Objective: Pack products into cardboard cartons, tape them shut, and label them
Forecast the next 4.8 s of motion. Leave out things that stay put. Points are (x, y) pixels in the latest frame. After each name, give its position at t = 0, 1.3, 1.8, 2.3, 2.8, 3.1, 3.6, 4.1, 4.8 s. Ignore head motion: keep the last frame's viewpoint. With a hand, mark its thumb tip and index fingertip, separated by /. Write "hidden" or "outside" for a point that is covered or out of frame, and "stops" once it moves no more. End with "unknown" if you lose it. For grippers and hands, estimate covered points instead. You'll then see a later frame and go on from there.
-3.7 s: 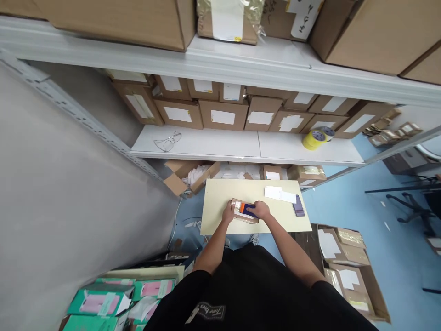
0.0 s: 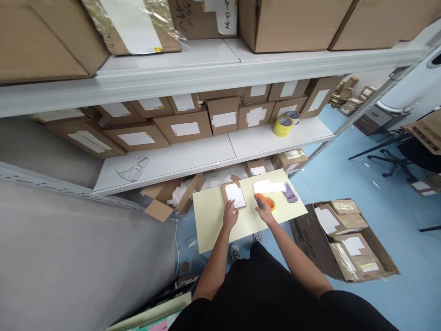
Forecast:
white adhesive label: (277, 187) (278, 175) (286, 176) (285, 179) (297, 172) (284, 174) (272, 180) (254, 181) (255, 184)
white label sheets: (262, 187) (262, 184) (266, 183) (260, 185) (252, 180) (259, 184) (261, 185) stops
left hand: (236, 210)/(234, 199) (249, 210)/(246, 201) (277, 183)/(273, 182) (276, 178)/(271, 180) (270, 169)/(266, 171) (273, 173)/(273, 169) (273, 186)/(269, 185) (261, 186)/(255, 186) (263, 190)/(257, 188)
right hand: (256, 208)/(256, 196) (278, 180)/(279, 184) (287, 182)/(286, 186) (292, 176)/(289, 179) (304, 170)/(299, 171) (295, 172)/(291, 169) (277, 177)/(271, 169) (267, 189)/(265, 191) (271, 194)/(269, 194)

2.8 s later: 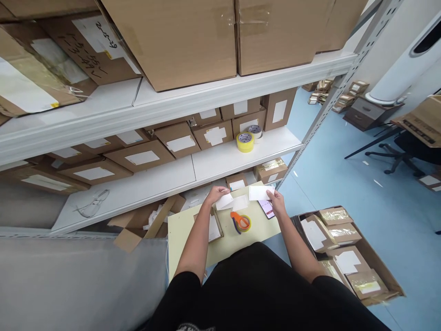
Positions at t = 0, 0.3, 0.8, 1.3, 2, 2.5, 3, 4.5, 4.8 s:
white adhesive label: (260, 193) (246, 197) (225, 208) (204, 212) (205, 217) (216, 226) (216, 224) (128, 250) (86, 284)
white label sheets: (225, 200) (234, 203) (238, 204) (241, 205) stops
white label backing paper: hidden hidden hidden hidden hidden hidden hidden (172, 229) (134, 231)
left hand: (232, 193)/(231, 193) (238, 195)/(239, 190) (226, 215)/(226, 212) (209, 217)/(209, 215) (212, 222)/(212, 218) (218, 223)/(218, 220) (218, 222)/(219, 222) (128, 252)/(135, 249) (90, 292)/(101, 286)
right hand: (266, 191)/(265, 191) (252, 196)/(251, 192) (230, 205)/(226, 195) (221, 219)/(221, 220) (224, 224)/(223, 224) (223, 223)/(223, 224) (222, 224)/(222, 225) (169, 229)/(177, 226) (136, 233)/(143, 228)

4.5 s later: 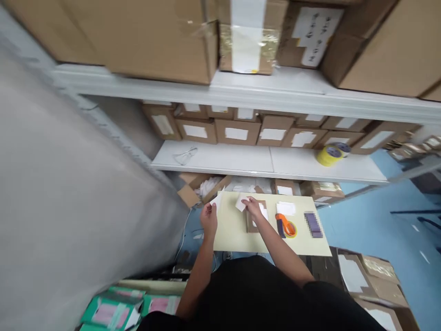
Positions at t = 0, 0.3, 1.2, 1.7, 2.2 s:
white adhesive label: (216, 201) (187, 212) (255, 212) (256, 218) (257, 217)
white label backing paper: (242, 201) (206, 188) hidden hidden hidden
left hand: (214, 203)/(214, 204) (184, 221)/(187, 220) (247, 217)/(245, 217) (249, 225)/(250, 227) (250, 226)/(250, 225)
right hand: (241, 200)/(245, 200) (208, 190)/(212, 189) (257, 218)/(258, 222) (261, 226)/(263, 219) (261, 225)/(260, 220)

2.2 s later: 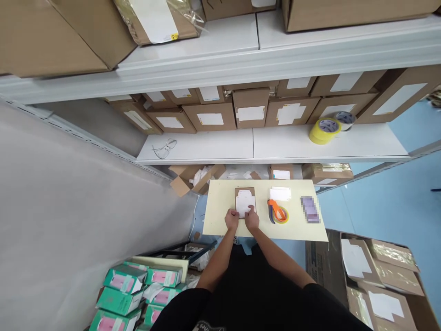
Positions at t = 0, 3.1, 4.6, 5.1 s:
small brown cardboard carton: (245, 201) outside outside outside
white adhesive label: (245, 204) hidden outside outside
left hand: (236, 213)/(236, 213) outside (256, 205)/(257, 198) (252, 220)/(253, 215)
right hand: (248, 213)/(248, 208) outside (279, 207)/(282, 199) (269, 222)/(272, 216)

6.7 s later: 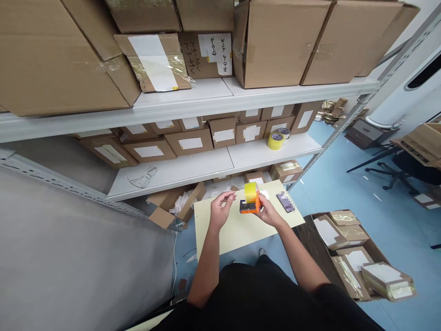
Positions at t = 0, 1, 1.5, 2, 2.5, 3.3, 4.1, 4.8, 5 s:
orange and blue tape dispenser: (250, 200) (253, 195) (259, 196) (272, 182) (275, 174) (269, 166) (257, 154) (261, 154) (261, 154)
left hand: (232, 196)/(235, 193) (250, 198)/(251, 202) (253, 194)/(255, 199) (268, 179)/(271, 182) (274, 164)/(276, 167) (269, 162)/(268, 160) (259, 182)/(257, 174) (223, 248)/(214, 238) (208, 288)/(194, 281)
right hand: (250, 210)/(250, 201) (256, 203)/(254, 200) (260, 208)/(261, 202) (273, 194)/(272, 189) (280, 185)/(276, 177) (275, 174)/(271, 164) (263, 158)/(257, 150) (230, 215)/(222, 210) (217, 252)/(208, 249)

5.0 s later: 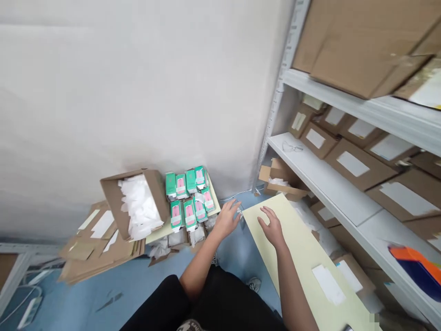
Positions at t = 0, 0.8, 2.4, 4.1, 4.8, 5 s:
green and pink product box: (201, 177) (201, 177) (201, 173) (302, 237) (294, 227) (291, 229)
left hand: (238, 215)/(241, 203) (165, 201)/(165, 192) (201, 181)/(199, 176) (298, 242)/(292, 233) (284, 234)/(291, 224) (283, 234)/(292, 223)
right hand: (260, 217)/(259, 209) (193, 193)/(194, 182) (202, 180)/(205, 177) (300, 248)/(305, 242) (289, 237)/(296, 231) (285, 237)/(292, 233)

